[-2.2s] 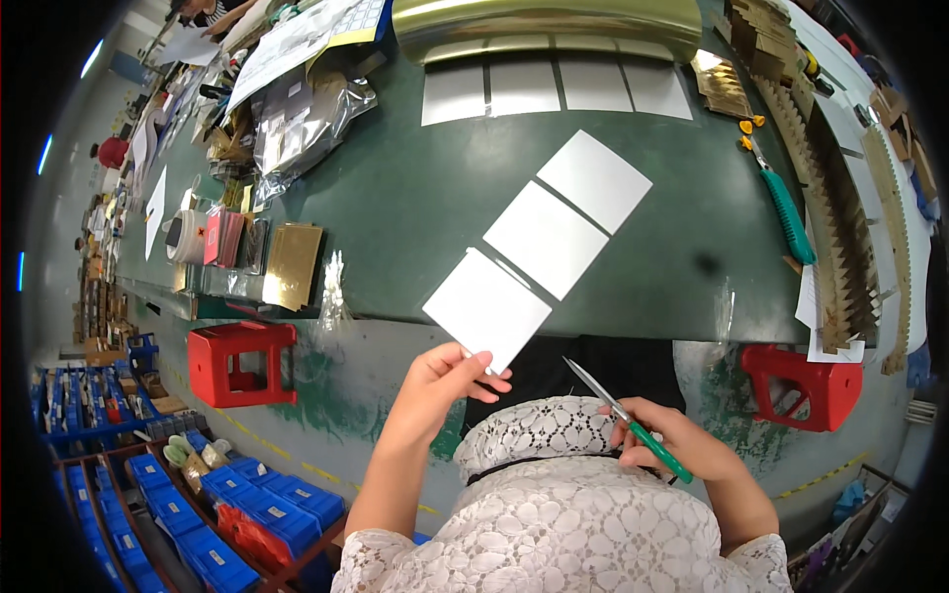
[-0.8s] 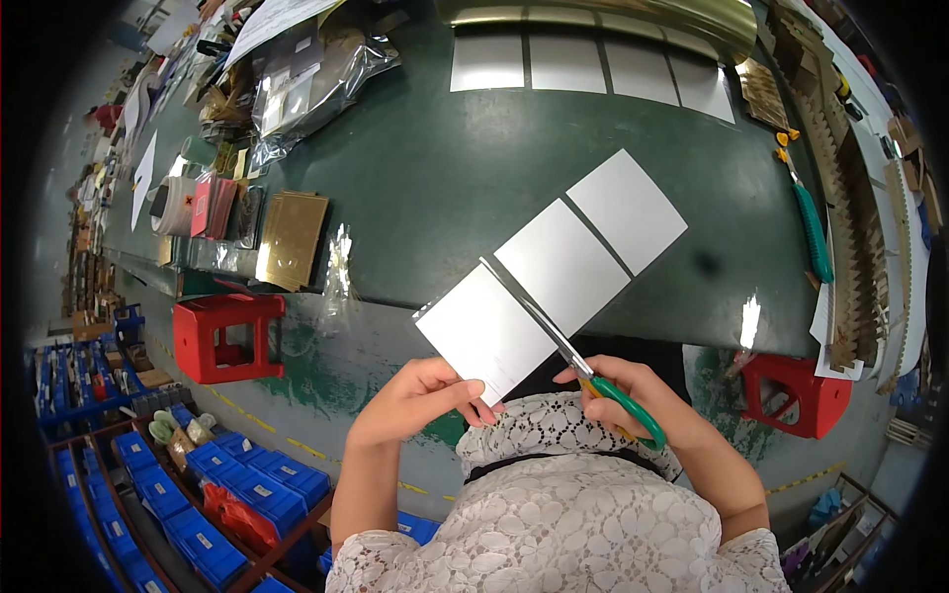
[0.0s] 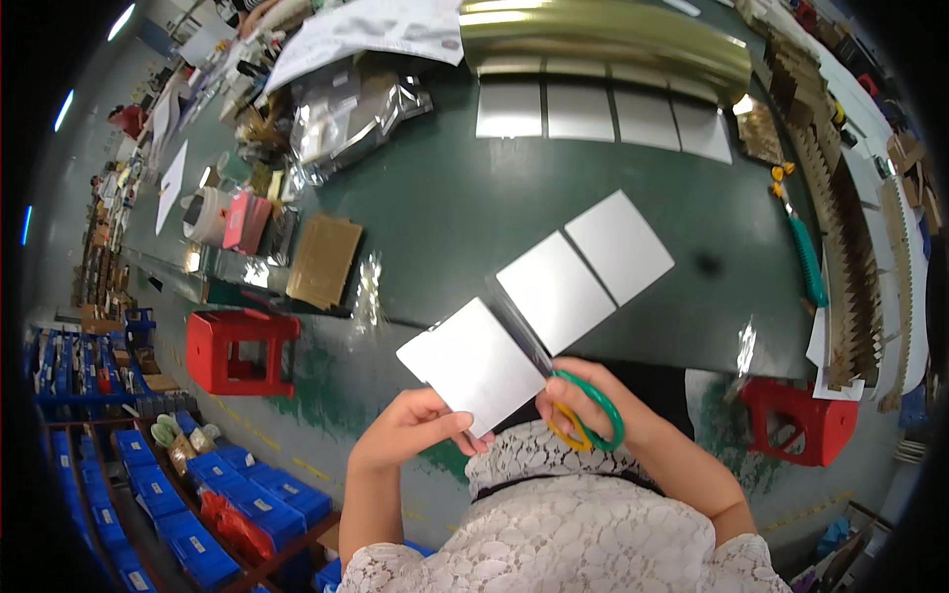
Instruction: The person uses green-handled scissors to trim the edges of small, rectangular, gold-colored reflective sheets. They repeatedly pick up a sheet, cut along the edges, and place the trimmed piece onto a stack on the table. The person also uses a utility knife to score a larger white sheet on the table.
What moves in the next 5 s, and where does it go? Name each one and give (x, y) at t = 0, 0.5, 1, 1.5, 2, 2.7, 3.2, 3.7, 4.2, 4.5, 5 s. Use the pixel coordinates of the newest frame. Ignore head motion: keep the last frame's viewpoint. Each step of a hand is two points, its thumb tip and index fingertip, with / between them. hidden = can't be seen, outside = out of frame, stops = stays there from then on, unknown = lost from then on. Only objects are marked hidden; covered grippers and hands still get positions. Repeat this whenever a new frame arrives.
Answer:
green and yellow handled scissors: (552, 374) (707, 369) (740, 364) (713, 441) (716, 442) (720, 446) (727, 430) (752, 421) (725, 447) stops
gold sheet with white back: (472, 365) (612, 399) (651, 377) (682, 316) (692, 332) (694, 339) (711, 366) (681, 378) (678, 354) (685, 352) (694, 357)
left hand: (464, 418)/(482, 421) (549, 373)/(590, 346) (625, 377)/(639, 359) (666, 330)/(670, 306) (678, 341)/(680, 322) (684, 346)/(684, 335) (702, 372)/(702, 364) (665, 414)/(674, 381) (656, 334)/(659, 321) (663, 337)/(666, 321) (675, 344)/(675, 327)
right hand: (544, 388)/(556, 412) (705, 392)/(686, 330) (691, 396)/(713, 329) (687, 489)/(694, 416) (679, 487)/(700, 416) (684, 483)/(703, 423) (699, 457)/(712, 419) (767, 428)/(729, 415) (697, 485)/(708, 425) (698, 493)/(704, 419) (681, 486)/(709, 424)

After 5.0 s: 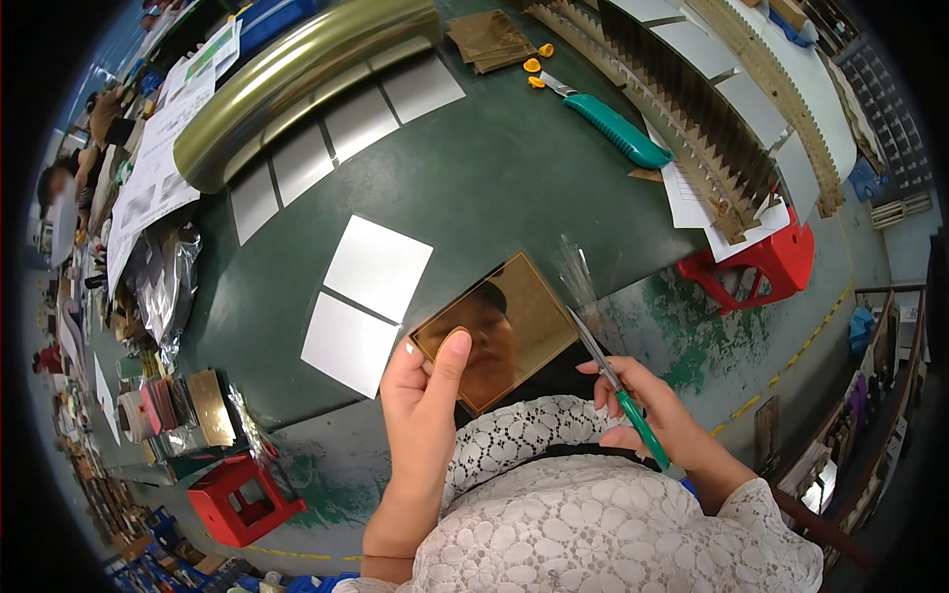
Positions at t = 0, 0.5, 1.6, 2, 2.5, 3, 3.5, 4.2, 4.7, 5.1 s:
green and yellow handled scissors: (618, 390) (618, 345) (620, 384) (618, 382) (617, 388) (618, 387) (622, 384) (619, 356) (631, 385) (614, 404)
gold sheet with white back: (495, 332) (550, 372) (497, 339) (501, 322) (505, 323) (508, 323) (513, 323) (532, 376) (477, 353) (483, 328)
left hand: (455, 337)/(458, 314) (516, 359)/(527, 341) (443, 337)/(459, 311) (454, 342)/(447, 306) (465, 342)/(455, 302) (468, 344)/(461, 305) (476, 343)/(466, 300) (509, 389)/(498, 341) (434, 328)/(450, 305) (464, 333)/(443, 295)
right hand: (589, 449)/(588, 370) (601, 380)/(597, 349) (610, 429)/(588, 366) (609, 433)/(587, 367) (600, 441)/(586, 367) (599, 436)/(589, 368) (595, 428)/(594, 371) (630, 357)/(595, 368) (639, 435)/(599, 371) (603, 464)/(583, 384)

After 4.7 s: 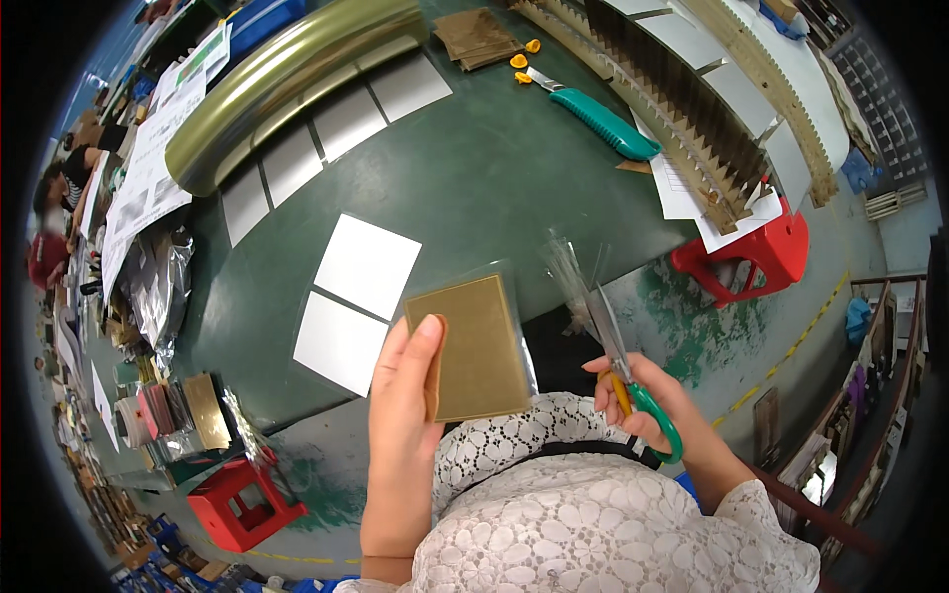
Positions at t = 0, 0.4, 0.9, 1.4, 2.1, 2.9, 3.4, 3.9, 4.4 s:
green and yellow handled scissors: (624, 377) (608, 397) (611, 394) (615, 356) (617, 349) (615, 385) (629, 369) stops
gold sheet with white back: (469, 347) (473, 321) (490, 320) (538, 325) (504, 311) (494, 296) (511, 328) stops
left hand: (425, 322)/(441, 300) (455, 327)/(434, 289) (482, 331)/(461, 287) (528, 329)/(515, 290) (483, 337)/(469, 296) (454, 314)/(455, 287) (471, 335)/(474, 307) (457, 321)/(471, 303) (459, 318)/(472, 301)
right hand: (632, 426)/(593, 364) (597, 457)/(577, 377) (589, 454)/(579, 375) (602, 387)/(593, 356) (623, 365)/(588, 353) (637, 441)/(579, 379) (648, 424)/(589, 357) (627, 438)/(593, 356) (611, 435)/(596, 359)

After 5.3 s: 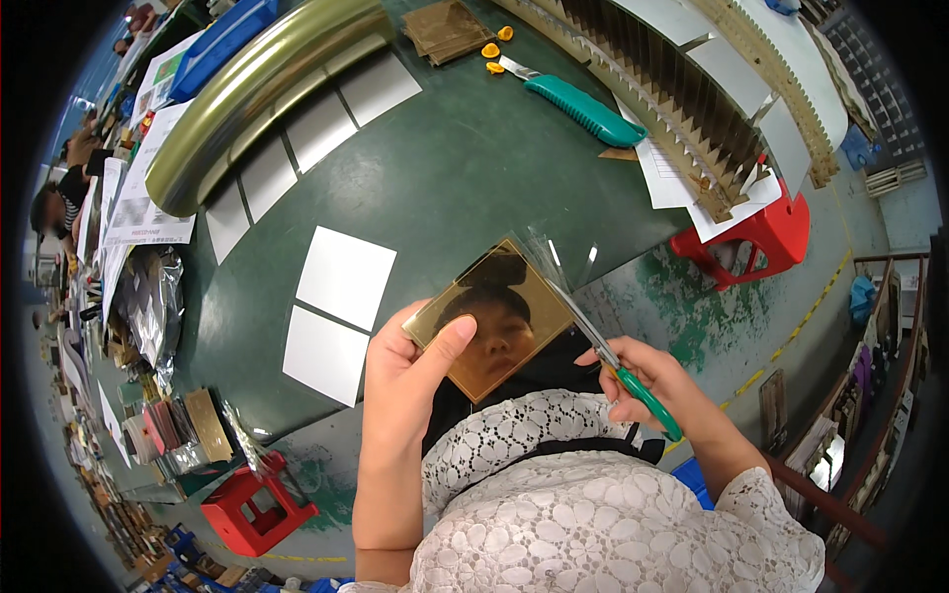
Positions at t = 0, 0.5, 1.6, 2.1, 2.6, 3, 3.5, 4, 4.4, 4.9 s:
green and yellow handled scissors: (615, 366) (597, 331) (624, 319) (617, 328) (552, 405) (539, 411) (508, 414) (491, 412) (485, 410) (432, 400)
gold sheet with white back: (491, 319) (522, 347) (212, 403) (209, 416) (206, 430) stops
gold sheet with white back: (325, 354) (325, 354) (325, 354) (325, 354) (325, 354) (347, 402) (351, 413) (348, 416) (341, 414) (351, 419)
gold sheet with white back: (346, 277) (346, 277) (346, 277) (346, 277) (346, 277) (359, 325) (368, 334) (372, 338) (366, 335) (379, 336)
left hand: (466, 324)/(467, 302) (503, 347)/(501, 325) (230, 401)/(192, 405) (206, 390)/(162, 384) (347, 409)/(370, 408) (377, 433)/(393, 420) (371, 423)/(374, 405) (372, 427)/(377, 411) (369, 424)/(378, 409) (375, 431)/(385, 415)
right hand: (597, 424)/(587, 364) (613, 343)/(580, 353) (665, 336)/(597, 305) (619, 357)/(578, 329) (553, 464)/(527, 406) (545, 462)/(522, 414) (516, 466)/(491, 418) (499, 468)/(475, 416) (488, 460)/(474, 421) (420, 435)/(419, 417)

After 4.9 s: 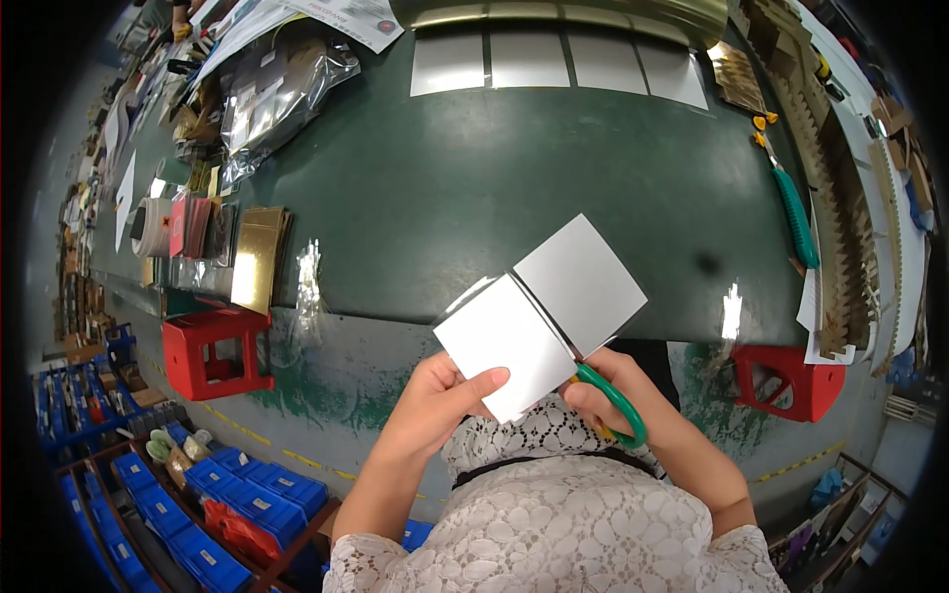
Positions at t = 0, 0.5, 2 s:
green and yellow handled scissors: (583, 368) (553, 361) (704, 345)
gold sheet with white back: (504, 347) (475, 348) (632, 382)
gold sheet with white back: (581, 282) (551, 276) (547, 271)
left hand: (498, 368)/(507, 355) (468, 364)/(477, 345) (580, 381)/(625, 357)
right hand: (557, 397)/(547, 376) (546, 378)/(546, 394) (666, 384)/(663, 312)

